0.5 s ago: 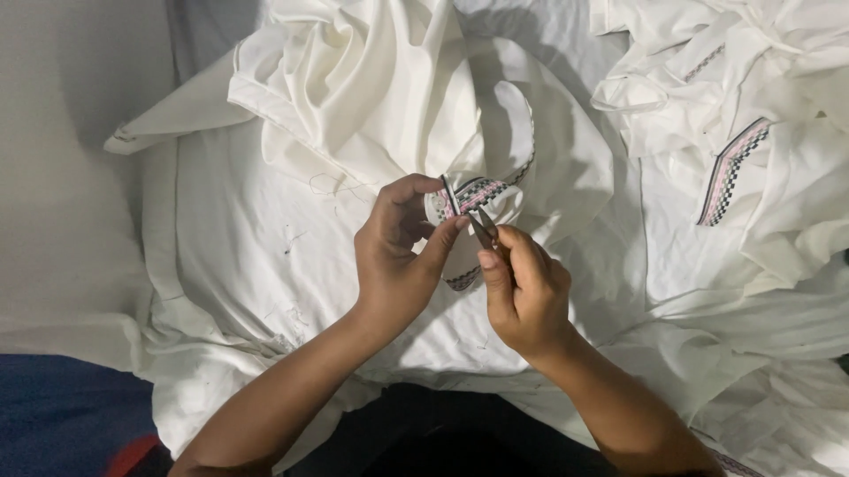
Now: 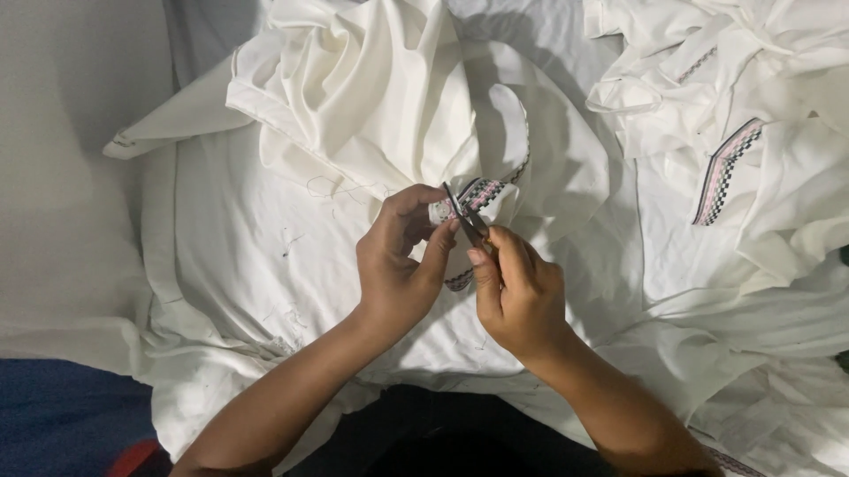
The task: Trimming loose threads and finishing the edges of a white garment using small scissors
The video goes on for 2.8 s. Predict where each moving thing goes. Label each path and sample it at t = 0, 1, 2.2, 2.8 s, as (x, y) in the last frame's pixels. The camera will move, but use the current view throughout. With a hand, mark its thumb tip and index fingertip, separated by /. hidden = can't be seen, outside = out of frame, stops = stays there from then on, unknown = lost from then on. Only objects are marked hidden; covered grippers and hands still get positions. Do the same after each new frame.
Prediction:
left hand: (452, 221)/(437, 192) (447, 220)/(433, 188) (446, 213)/(449, 201) (449, 215)/(456, 208)

